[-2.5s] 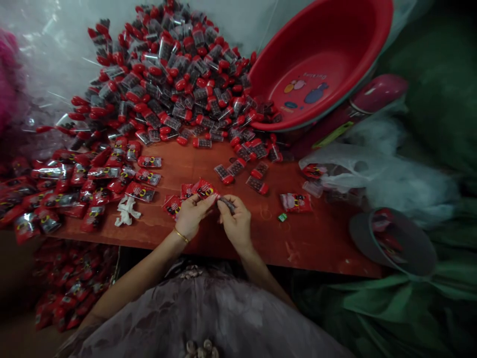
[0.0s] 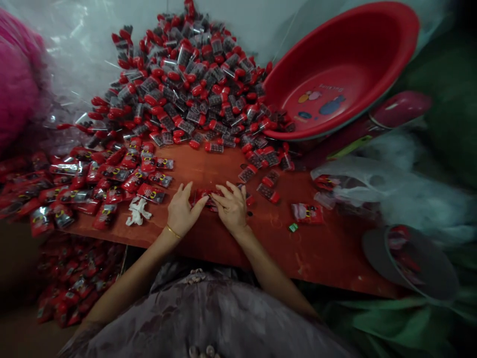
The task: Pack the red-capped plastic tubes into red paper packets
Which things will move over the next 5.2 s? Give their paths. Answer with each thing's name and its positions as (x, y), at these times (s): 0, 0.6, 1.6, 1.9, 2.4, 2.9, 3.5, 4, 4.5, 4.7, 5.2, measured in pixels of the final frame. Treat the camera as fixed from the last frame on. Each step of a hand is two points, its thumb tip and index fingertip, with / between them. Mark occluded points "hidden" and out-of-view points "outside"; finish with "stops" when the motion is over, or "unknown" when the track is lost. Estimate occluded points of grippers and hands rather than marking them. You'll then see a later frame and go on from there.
red-capped plastic tube: (236, 180) (236, 180) (246, 197) (244, 215) (249, 219) (248, 225) (241, 218) (242, 214) (240, 209) (243, 210) (249, 211)
red printed packet: hidden (215, 191) (216, 195) (216, 199) (221, 202) (232, 213) (227, 200) (227, 195) (228, 189) (232, 193) (237, 187)
left hand: (206, 199)/(197, 184) (217, 190)/(212, 194) (218, 189)/(207, 199) (219, 194)/(212, 196) (223, 195)/(214, 203) (233, 204)/(227, 209) (237, 207)/(230, 207) unknown
right hand: (214, 197)/(209, 197) (227, 189)/(221, 193) (254, 198)/(240, 191) (255, 207)/(235, 203) (250, 225)/(246, 219) (245, 230)/(242, 225) (238, 222)/(237, 217) (238, 219)/(238, 212) (239, 215)/(240, 205) (240, 215)/(241, 206) (246, 213)/(245, 207)

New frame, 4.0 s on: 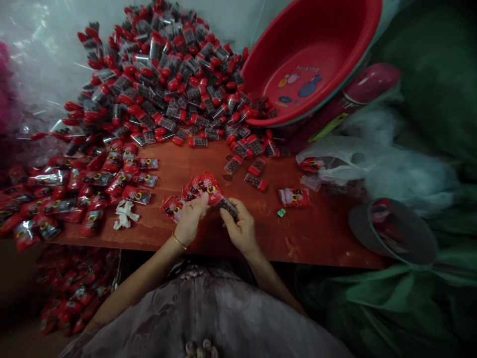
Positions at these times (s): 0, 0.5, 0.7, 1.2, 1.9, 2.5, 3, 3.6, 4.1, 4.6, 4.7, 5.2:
red-capped plastic tube: (226, 206) (225, 200) (229, 201) (235, 202) (233, 203) (233, 198) (225, 204) (226, 201) (216, 198) (191, 198) (182, 197) hidden
red printed packet: (208, 188) (207, 183) (211, 186) (216, 180) (215, 182) (216, 180) (208, 187) (210, 186) (202, 188) (185, 192) (177, 192) hidden
right hand: (222, 211)/(222, 204) (221, 206)/(222, 197) (222, 207)/(222, 198) (227, 204)/(226, 199) (224, 207)/(222, 204) (226, 200)/(225, 201) (219, 207)/(219, 203) (226, 205)/(219, 212) (217, 204)/(211, 207) (190, 205)/(201, 215) (182, 202)/(194, 212) (196, 190)/(194, 183)

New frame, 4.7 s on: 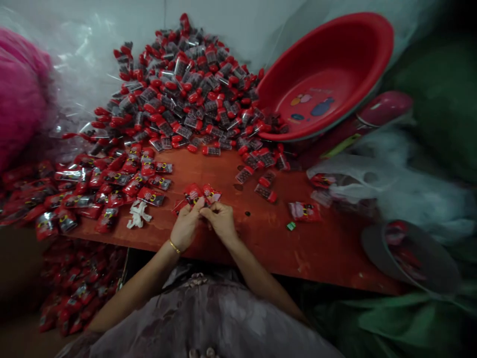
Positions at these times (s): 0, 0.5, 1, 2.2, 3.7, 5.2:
red-capped plastic tube: (244, 175) (244, 175) (244, 175) (244, 175) (247, 177) (239, 211)
red printed packet: hidden hidden hidden (216, 180) (214, 185) (221, 191)
left hand: (205, 198)/(212, 206) (129, 172)/(144, 170) (175, 182)/(182, 184) (210, 182)/(206, 189) (218, 180)/(213, 186) (231, 202)/(227, 201)
right hand: (197, 206)/(207, 217) (209, 195)/(207, 188) (215, 196)/(211, 195) (226, 183)/(224, 181) (243, 185)/(245, 177) (235, 209)/(229, 209)

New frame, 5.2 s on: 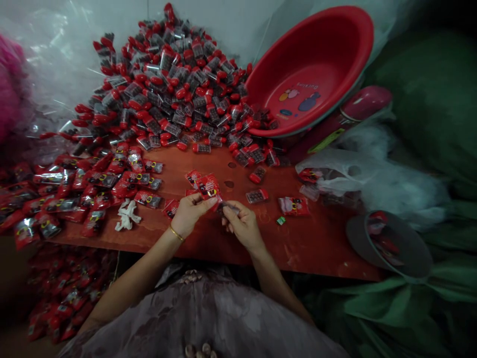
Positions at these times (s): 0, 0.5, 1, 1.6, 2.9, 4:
red-capped plastic tube: (228, 209) (224, 200) (229, 184) hidden (232, 185) (231, 209)
red printed packet: (210, 189) (206, 187) (189, 182) stops
red printed packet: hidden hidden (196, 178) hidden (204, 191) (207, 195)
left hand: (219, 200)/(216, 200) (201, 180)/(206, 189) (205, 188)/(204, 185) (208, 184)/(207, 180) (205, 186)/(201, 193) (207, 189)/(201, 194)
right hand: (224, 207)/(219, 208) (226, 201)/(222, 200) (229, 181)/(234, 182) (214, 178)/(208, 179) (233, 191)/(238, 182) (240, 215)/(231, 205)

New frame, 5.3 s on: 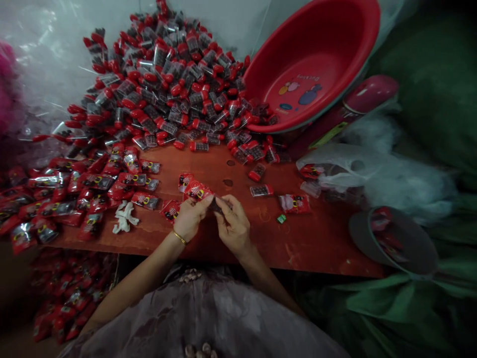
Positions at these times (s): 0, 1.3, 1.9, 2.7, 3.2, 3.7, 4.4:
red-capped plastic tube: (217, 206) (217, 207) (221, 206) (220, 204) (221, 196) (215, 200) hidden
red printed packet: (200, 193) (201, 187) (206, 189) (205, 187) (211, 183) (208, 192) hidden
red-capped plastic tube: (262, 190) (262, 190) (262, 190) (262, 190) (262, 190) (262, 190) (244, 185)
left hand: (215, 196)/(210, 203) (223, 197)/(223, 202) (221, 200)/(224, 206) (217, 195)/(217, 203) (220, 190)/(219, 199) (218, 197)/(214, 209) (99, 165)/(120, 166)
right hand: (219, 212)/(214, 197) (216, 208)/(213, 211) (219, 207)/(216, 210) (219, 209)/(216, 210) (223, 206)/(219, 206) (212, 203)/(221, 210) (228, 191)/(232, 182)

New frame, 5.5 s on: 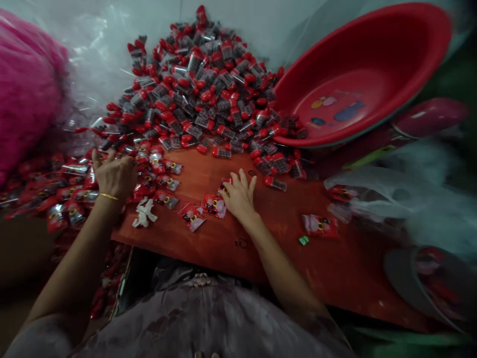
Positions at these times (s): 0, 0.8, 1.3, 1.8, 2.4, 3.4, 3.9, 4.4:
red printed packet: (211, 191) (211, 191) (211, 191) (211, 191) (211, 191) (211, 191) (244, 187) (243, 207)
red-capped plastic tube: hidden (233, 190) (233, 190) (233, 190) (233, 190) (263, 207) (277, 210) (277, 210)
white crumpled scraps: (145, 213) (145, 213) (145, 213) (157, 203) (171, 191) (159, 197) stops
heap of filled red packets: (93, 187) (81, 189) (70, 207) (80, 275) stops
left hand: (144, 164)/(141, 158) (120, 174)/(121, 167) (80, 206)/(79, 195) unknown
right hand: (219, 190)/(221, 183) (138, 181)/(137, 166) unknown

